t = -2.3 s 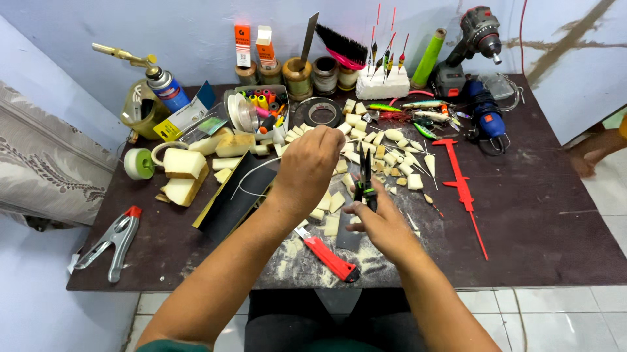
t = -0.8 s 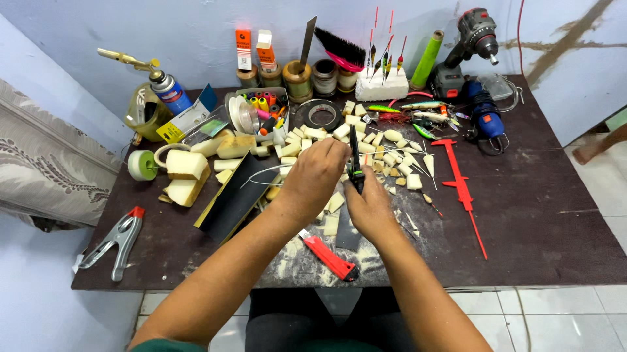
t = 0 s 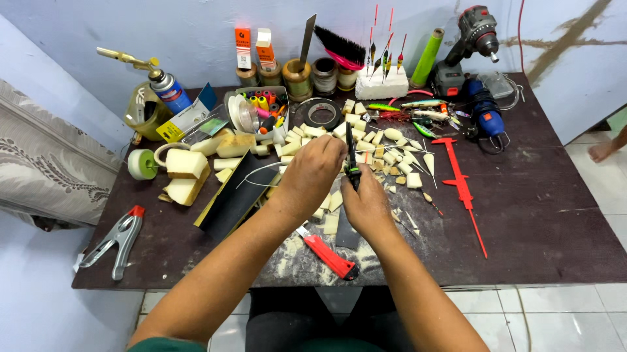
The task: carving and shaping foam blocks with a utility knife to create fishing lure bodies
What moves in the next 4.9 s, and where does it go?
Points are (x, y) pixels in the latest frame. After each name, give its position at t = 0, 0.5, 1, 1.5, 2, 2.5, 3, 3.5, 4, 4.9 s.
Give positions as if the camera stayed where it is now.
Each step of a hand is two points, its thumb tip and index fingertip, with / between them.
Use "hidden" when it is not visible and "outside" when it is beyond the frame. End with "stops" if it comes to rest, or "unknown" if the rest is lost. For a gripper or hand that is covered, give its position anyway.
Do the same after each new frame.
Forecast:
green and black pliers: (353, 168) (352, 167) (332, 173) (327, 203) (323, 205) (321, 205) (320, 203) (316, 202) (318, 191) (319, 192)
loop of thin white rod: (257, 174) (256, 174) (231, 180) (223, 171) stops
left hand: (343, 155)/(340, 153) (342, 154)/(338, 152) (324, 156)/(321, 156) (327, 163)/(328, 164) (327, 161)/(327, 164) (325, 163)/(325, 166) (324, 161)/(322, 164) (325, 161)/(323, 162) (319, 160)/(318, 160) (319, 158)/(318, 159)
right hand: (341, 179)/(350, 169) (342, 180)/(344, 172) (320, 182)/(319, 187) (316, 181)/(317, 192) (314, 182)/(317, 192) (311, 182)/(314, 192) (309, 181)/(313, 192) (309, 186)/(307, 193) (307, 190)/(303, 192) (305, 184)/(308, 191)

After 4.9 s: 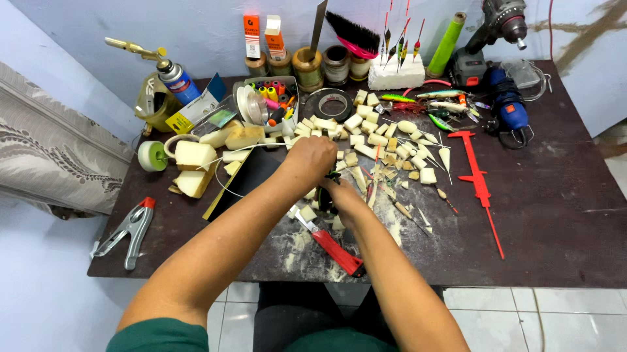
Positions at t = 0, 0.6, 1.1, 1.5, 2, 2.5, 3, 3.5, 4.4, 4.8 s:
green and black pliers: (328, 188) (329, 185) (426, 180) (430, 193) (431, 202) stops
loop of thin white rod: (230, 164) (227, 164) (292, 130) (277, 150) (237, 210) (214, 210) (249, 204) (295, 205) (236, 178) (236, 178)
rounded cream foam block: hidden hidden (307, 188) (307, 188) (307, 188) (307, 188) (356, 166) (380, 178) (326, 171) (324, 168)
short thin white stick: hidden hidden hidden hidden hidden hidden hidden hidden (351, 206) (336, 198)
left hand: (328, 151)/(328, 152) (321, 150)/(322, 152) (297, 100)/(297, 103) (238, 121)/(244, 120) (206, 165)/(214, 162) (151, 196)/(158, 190) (214, 166)/(219, 162) (293, 152)/(284, 138) (308, 160)/(338, 164) (309, 163)/(324, 159)
right hand: (314, 179)/(316, 185) (317, 178)/(320, 186) (416, 186)/(430, 185) (430, 203)/(449, 185) (363, 193)/(363, 181) (319, 187)/(322, 179) (350, 172)/(359, 165) (390, 183)/(384, 183) (357, 221)/(344, 224) (343, 215)/(341, 211)

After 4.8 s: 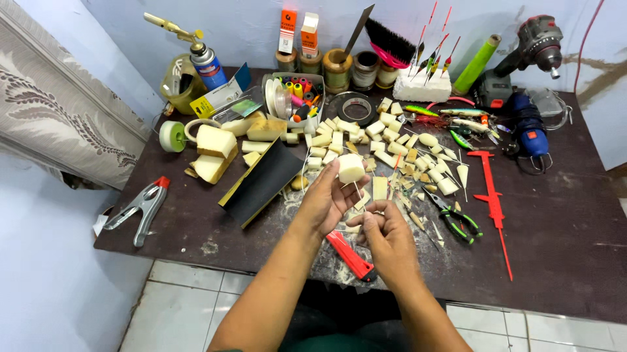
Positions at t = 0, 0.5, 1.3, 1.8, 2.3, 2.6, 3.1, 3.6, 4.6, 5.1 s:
rounded cream foam block: (351, 168) (343, 151) stops
short thin white stick: (361, 198) (351, 192) stops
left hand: (337, 161)/(350, 159) (326, 142)/(338, 144) (323, 136)/(361, 137) (325, 137)/(362, 139) stops
right hand: (366, 216)/(364, 212) (353, 191)/(348, 195) (346, 181)/(342, 183) stops

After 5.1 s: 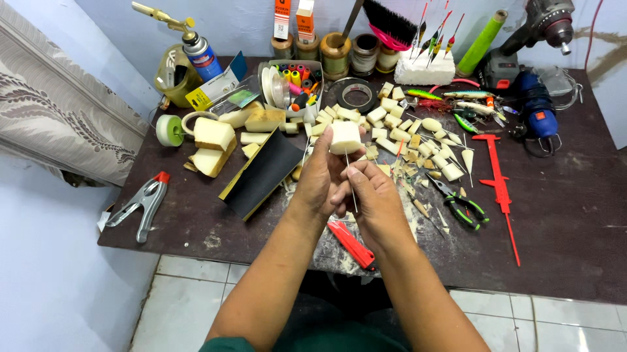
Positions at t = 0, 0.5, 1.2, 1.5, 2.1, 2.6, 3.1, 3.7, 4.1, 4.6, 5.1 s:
rounded cream foam block: (345, 137) (348, 141) (363, 191) (365, 191) (354, 164) (356, 159) (350, 163) (355, 166) (357, 168) (365, 181) (369, 190)
left hand: (325, 127)/(361, 129) (330, 128)/(368, 130) (370, 216)/(366, 168) (370, 218)/(365, 172) (355, 171)/(354, 155) (346, 151)/(352, 139) (350, 156)/(355, 147) (360, 164)/(366, 149) (361, 169)/(366, 152) (371, 194)/(375, 160) (372, 210)/(380, 174)
right hand: (348, 169)/(344, 172) (351, 168)/(348, 171) (363, 209)/(368, 204) (365, 209)/(370, 201) (361, 207)/(363, 199) (357, 199)/(361, 195) (349, 201)/(351, 194) (357, 197)/(359, 195) (359, 194)/(357, 198) (361, 199)/(361, 202) (369, 209)/(369, 202)

